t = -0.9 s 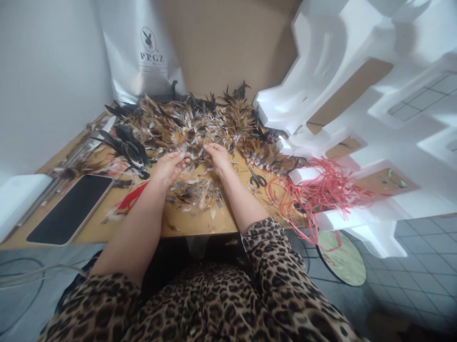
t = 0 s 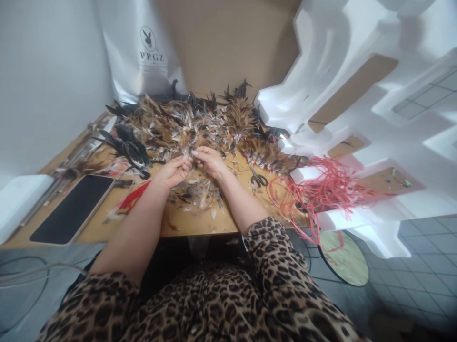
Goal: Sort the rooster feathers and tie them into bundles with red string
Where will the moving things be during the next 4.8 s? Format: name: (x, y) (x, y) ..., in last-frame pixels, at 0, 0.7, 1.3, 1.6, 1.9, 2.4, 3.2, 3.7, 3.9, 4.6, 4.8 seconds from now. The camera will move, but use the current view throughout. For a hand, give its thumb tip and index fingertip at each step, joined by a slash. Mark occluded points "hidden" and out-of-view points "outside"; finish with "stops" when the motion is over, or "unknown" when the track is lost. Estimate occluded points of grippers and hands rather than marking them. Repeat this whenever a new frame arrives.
left hand: (189, 158)/(189, 156) (194, 161)/(194, 160) (193, 161)/(193, 159) (194, 161)/(194, 160) (194, 161)/(194, 161) (186, 157)/(186, 155) (193, 159)/(192, 160) (189, 156)/(188, 157) (180, 152)/(180, 153) (184, 154)/(182, 154) (189, 157)/(189, 156)
right hand: (193, 152)/(195, 154) (193, 153)/(196, 155) (191, 154)/(194, 157) (191, 155)/(193, 156) (191, 155)/(193, 156) (188, 161)/(187, 154) (192, 154)/(191, 154) (194, 151)/(195, 153) (198, 155)/(197, 155) (198, 151)/(201, 155) (195, 151)/(199, 156)

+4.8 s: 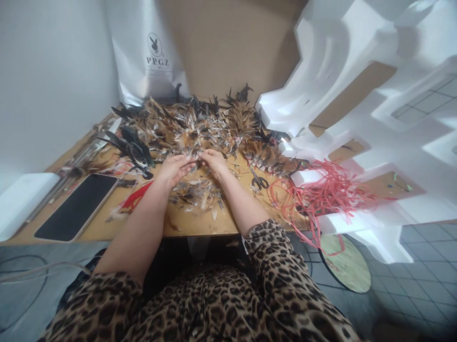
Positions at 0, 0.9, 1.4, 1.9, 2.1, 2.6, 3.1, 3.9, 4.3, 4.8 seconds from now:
small bunch of brown feathers: (188, 150) (188, 148) (189, 148) (187, 148) (183, 147) (184, 147) (187, 149) (181, 145) (172, 145) (182, 146)
left hand: (192, 158)/(191, 158) (190, 159)/(192, 158) (192, 159)/(192, 159) (189, 157)/(189, 158) (185, 154)/(184, 156) (185, 154)/(184, 156) (190, 157)/(189, 157) (185, 153)/(182, 155) (173, 149)/(174, 147) (185, 153)/(186, 152)
right hand: (197, 152)/(202, 157) (195, 154)/(198, 158) (196, 154)/(198, 157) (197, 157)/(196, 156) (201, 163)/(197, 163) (197, 157)/(197, 158) (198, 153)/(200, 153) (196, 166)/(195, 167) (196, 156)/(196, 153) (194, 153)/(195, 155)

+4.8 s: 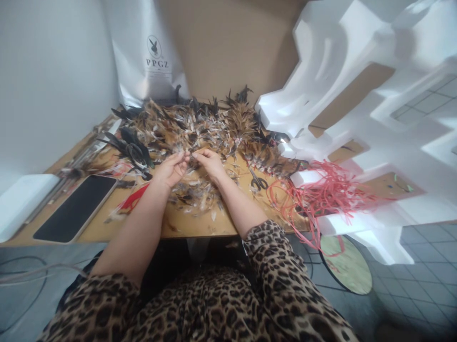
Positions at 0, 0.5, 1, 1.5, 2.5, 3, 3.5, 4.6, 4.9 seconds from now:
left hand: (184, 154)/(185, 153) (192, 160)/(191, 159) (193, 162)/(193, 162) (192, 160)/(191, 162) (191, 160)/(190, 160) (191, 161)/(192, 160) (184, 157)/(183, 154) (190, 159)/(189, 159) (187, 158)/(188, 156)
right hand: (193, 154)/(194, 156) (194, 156)/(196, 159) (194, 157)/(196, 158) (204, 151)/(204, 153) (210, 154)/(208, 154) (197, 159)/(195, 159) (205, 147)/(202, 146) (199, 152)/(199, 151) (200, 151)/(202, 150)

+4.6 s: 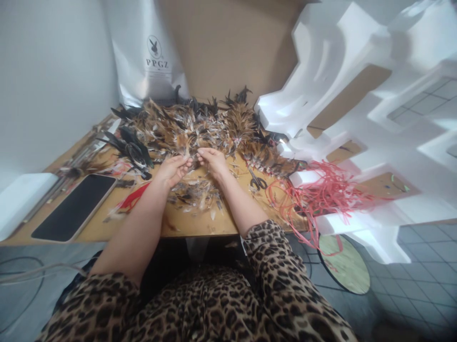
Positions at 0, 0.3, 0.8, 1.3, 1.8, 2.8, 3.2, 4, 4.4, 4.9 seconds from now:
left hand: (189, 159)/(189, 159) (186, 158)/(188, 155) (183, 156)/(181, 154) (189, 160)/(189, 157) (187, 157)/(186, 156) (190, 160)/(190, 159) (194, 161)/(192, 161) stops
right hand: (198, 151)/(199, 151) (199, 150)/(201, 149) (194, 155)/(194, 156) (194, 164)/(195, 165) (195, 161)/(196, 162) (193, 157)/(193, 157) (193, 157)/(194, 158) (195, 156)/(196, 157) (220, 154)/(221, 159) (211, 148)/(212, 152)

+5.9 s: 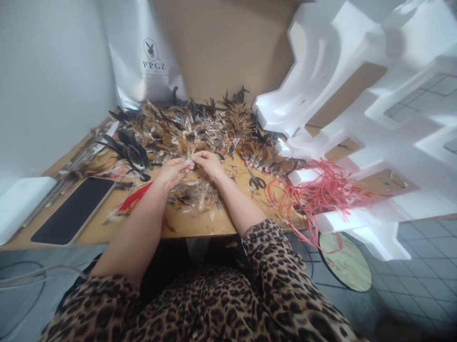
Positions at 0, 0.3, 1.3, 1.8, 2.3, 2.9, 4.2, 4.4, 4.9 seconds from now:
right hand: (192, 157)/(193, 158) (191, 157)/(192, 158) (218, 158)/(217, 158) (215, 150)/(214, 152) (194, 154)/(195, 155) (192, 158)/(193, 158) (190, 157)/(193, 159) (195, 156)/(196, 158) (217, 160)/(218, 162)

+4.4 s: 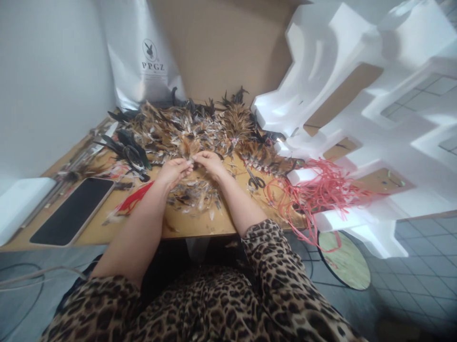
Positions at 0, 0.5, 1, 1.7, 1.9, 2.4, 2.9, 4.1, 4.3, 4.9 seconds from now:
single brown feather: hidden hidden (209, 143) (198, 146) (198, 143) hidden hidden hidden hidden hidden
right hand: (194, 156)/(195, 158) (217, 160)/(217, 162) (221, 148)/(218, 146) (206, 152)/(202, 151) (206, 148)/(206, 144) (193, 153)/(195, 160) (194, 154)/(197, 160) (192, 156)/(193, 158) stops

